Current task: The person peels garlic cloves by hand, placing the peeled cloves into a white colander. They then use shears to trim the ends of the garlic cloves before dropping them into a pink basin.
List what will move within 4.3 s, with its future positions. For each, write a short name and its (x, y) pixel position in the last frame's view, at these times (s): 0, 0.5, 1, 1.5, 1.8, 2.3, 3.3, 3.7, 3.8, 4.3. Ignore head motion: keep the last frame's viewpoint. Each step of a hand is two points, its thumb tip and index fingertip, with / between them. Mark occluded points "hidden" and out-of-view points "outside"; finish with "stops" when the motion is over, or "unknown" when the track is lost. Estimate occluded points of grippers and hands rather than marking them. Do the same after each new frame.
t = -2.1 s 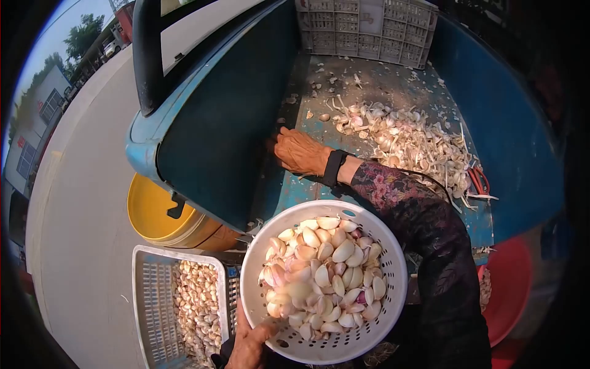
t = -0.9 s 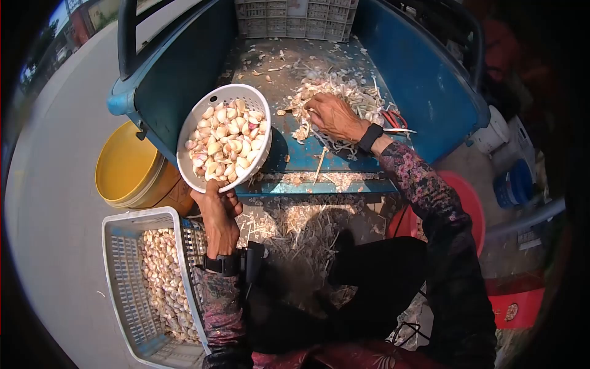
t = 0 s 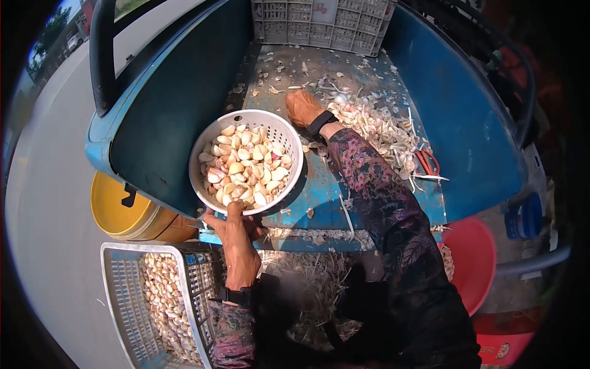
red-handled shears: (425, 160) (425, 160) (424, 161) (409, 148) (421, 166) (369, 244) (399, 235) (396, 242) (396, 243) (387, 236)
garlic clove: hidden hidden hidden hidden (363, 197) (358, 227) hidden hidden hidden hidden
left hand: (237, 201)/(218, 202) (313, 232)/(319, 233) (364, 230)/(368, 230) (364, 194)/(353, 187) (361, 192)/(363, 201) (364, 229)/(364, 223) (335, 173)/(333, 164) (345, 183)/(347, 177) (339, 187)/(342, 181) (335, 195)/(335, 187)
right hand: (291, 109)/(293, 105) (369, 218)/(364, 199) (439, 177)/(437, 168) (415, 157)/(420, 156) (431, 168)/(432, 170) (379, 274)/(385, 256) (416, 254)/(394, 254) (414, 260)/(401, 268) (414, 261)/(404, 272) (408, 260)/(399, 266)

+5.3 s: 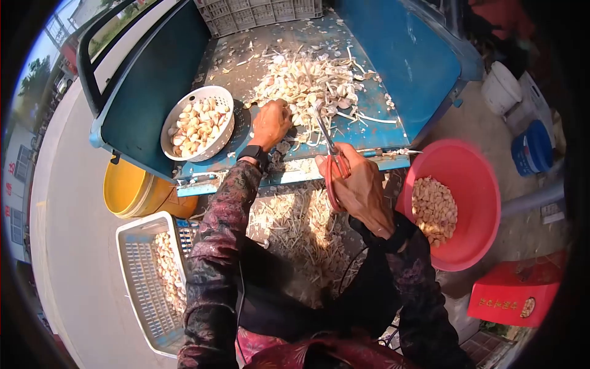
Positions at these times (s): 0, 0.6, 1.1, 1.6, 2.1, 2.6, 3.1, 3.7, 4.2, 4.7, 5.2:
red-handled shears: (333, 155) (331, 155) (325, 158) (313, 174) (300, 186) (302, 192) (336, 158) (342, 160) (330, 158) (313, 169) (308, 177)
garlic clove: hidden hidden (279, 125) (280, 146) (260, 170) (261, 176) hidden hidden hidden hidden hidden
garlic clove: hidden hidden hidden hidden hidden hidden hidden hidden (288, 132) (286, 143) (281, 148)
left hand: (287, 112)/(285, 109) (289, 123)/(282, 116) (282, 123)/(281, 134) (285, 153)/(285, 160) (269, 176)/(263, 184) (272, 176)/(269, 189) (219, 103)/(215, 92) (313, 126)/(309, 120) (285, 128)/(293, 132) (283, 143)/(295, 141) (277, 147)/(283, 154)
right hand: (323, 160)/(337, 150) (324, 166)/(336, 156) (321, 172)/(334, 158) (308, 185)/(318, 163) (299, 197)/(302, 177) (299, 198)/(309, 194) (320, 157)/(325, 162) (328, 160)/(334, 168) (328, 165)/(336, 154) (313, 174)/(316, 157) (302, 181)/(314, 186)

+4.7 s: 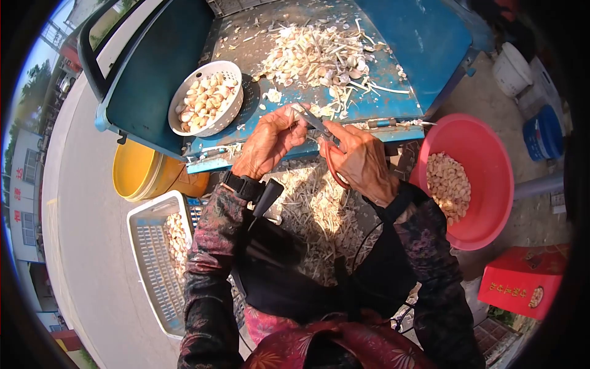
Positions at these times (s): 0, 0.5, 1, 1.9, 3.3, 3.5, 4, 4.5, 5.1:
red-handled shears: (326, 137) (321, 145) (345, 125) (352, 132) (351, 129) (353, 123) (345, 129) (351, 129) (351, 133)
garlic clove: (297, 111) (292, 116) (216, 76) hidden hidden hidden hidden hidden hidden
garlic clove: hidden hidden hidden (275, 88) (302, 84) (306, 86) (310, 97) hidden hidden
left hand: (294, 111)/(307, 109) (288, 115)/(295, 122) (224, 74)/(225, 68) (270, 87)/(275, 81) (301, 84)/(302, 86) (306, 92)/(312, 93) (311, 101)/(320, 102) (279, 70)/(277, 80) (286, 76)/(290, 85)
right hand: (326, 142)/(329, 124) (315, 149)/(327, 154) (330, 124)/(331, 134) (341, 136)/(338, 129) (341, 137)/(349, 125) (345, 135)/(355, 106) (344, 138)/(349, 112) (344, 137)/(354, 114) (344, 141)/(354, 119)

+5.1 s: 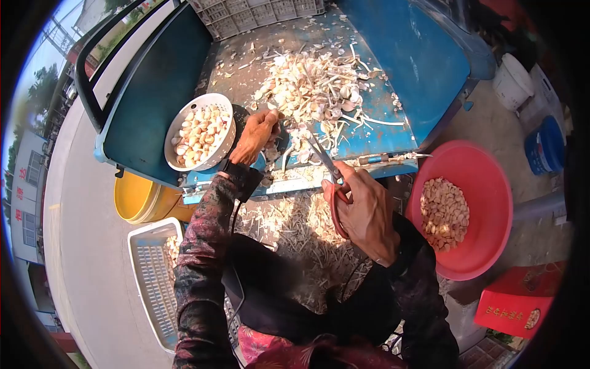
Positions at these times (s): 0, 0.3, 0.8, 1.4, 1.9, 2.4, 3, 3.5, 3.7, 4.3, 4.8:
red-handled shears: (336, 178) (327, 181) (336, 182) (332, 181) (331, 177) (327, 184) (347, 174) (358, 167) (350, 168) (362, 165) (363, 164)
garlic clove: hidden hidden hidden hidden (273, 111) (293, 148) (379, 125) hidden hidden hidden hidden
left hand: (276, 112)/(280, 121) (283, 136)/(293, 143) (269, 103)/(269, 109) (262, 110)/(261, 114) (272, 114)/(264, 111) (294, 156)/(291, 157) (383, 136)/(376, 126) (232, 97)/(229, 94) (273, 118)/(275, 113) (286, 133)/(284, 136) (323, 130)/(317, 122)
right hand: (329, 187)/(340, 163) (324, 189)/(334, 167) (328, 187)/(339, 166) (329, 190)/(339, 170) (330, 187)/(341, 169) (321, 193)/(332, 171) (337, 172)/(347, 178) (349, 169)/(363, 180) (341, 168)/(355, 179) (351, 167)/(360, 172) (353, 165)/(361, 170)

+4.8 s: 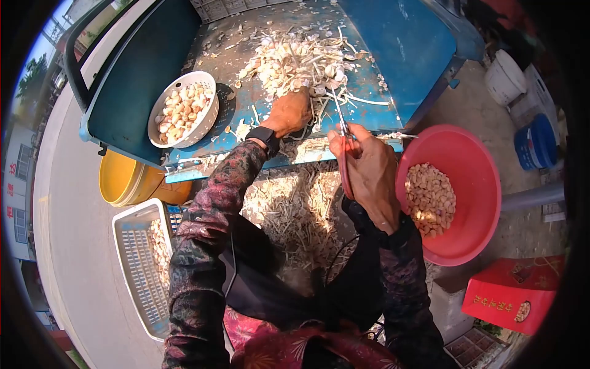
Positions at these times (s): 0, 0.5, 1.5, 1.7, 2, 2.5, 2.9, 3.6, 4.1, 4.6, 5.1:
red-handled shears: (345, 137) (342, 157) (326, 168) (317, 163) (332, 146) (334, 149) (335, 148) (328, 125) (360, 115) (345, 97) (330, 109)
handful of garlic cloves: hidden hidden (282, 128) (278, 112) hidden hidden hidden hidden (257, 150) (241, 150) (222, 150)
left hand: (306, 107)/(301, 99) (307, 126)/(296, 116) (280, 123)/(286, 131) (281, 97)/(284, 105) (296, 91)/(295, 81) (285, 91)/(283, 92) (289, 101)/(283, 101) (297, 104)/(286, 98) (251, 139)/(270, 144) outside (150, 269)/(180, 283)
right hand: (334, 136)/(343, 143) (332, 139)/(347, 150) (313, 149)/(320, 155) (304, 159)/(312, 152) (313, 148)/(316, 150) (316, 148)/(318, 148) (319, 147)/(325, 147) (340, 128)/(352, 110) (370, 114)/(378, 99) (369, 109)/(375, 95) (342, 95)/(347, 87)

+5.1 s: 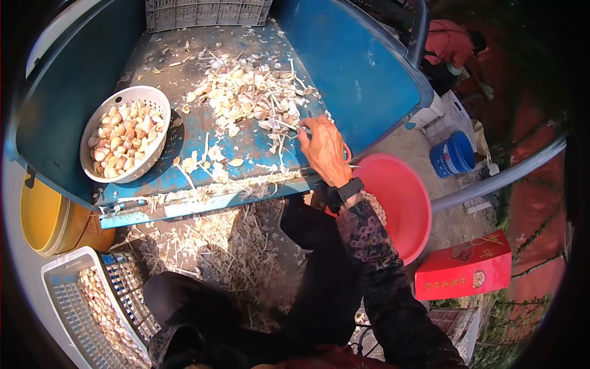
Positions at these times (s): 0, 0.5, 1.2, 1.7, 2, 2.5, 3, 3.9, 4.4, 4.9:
handful of garlic cloves: (256, 195) (250, 197) (240, 163) (227, 165) (246, 179) (223, 162) (213, 160) (213, 163) (216, 159) (224, 160)
garlic stalk piece: hidden hidden (288, 144) (270, 167) (256, 173) (257, 175) hidden hidden hidden hidden
left hand: outside/(313, 366) (221, 176)/(250, 198) (237, 144)/(246, 144) (233, 146)/(239, 147) (253, 156)/(259, 168) (219, 142)/(225, 154) (206, 141)/(212, 143) (210, 142)/(216, 141) (207, 140)/(220, 139) (215, 141)/(228, 139)
right hand: (307, 131)/(311, 123) (305, 137)/(305, 135) (285, 149)/(285, 143) (263, 162)/(260, 151) (261, 153)/(256, 154) (267, 151)/(264, 143) (252, 122)/(252, 112) (240, 128)/(242, 120) (236, 119)/(241, 114) (257, 123)/(258, 118)

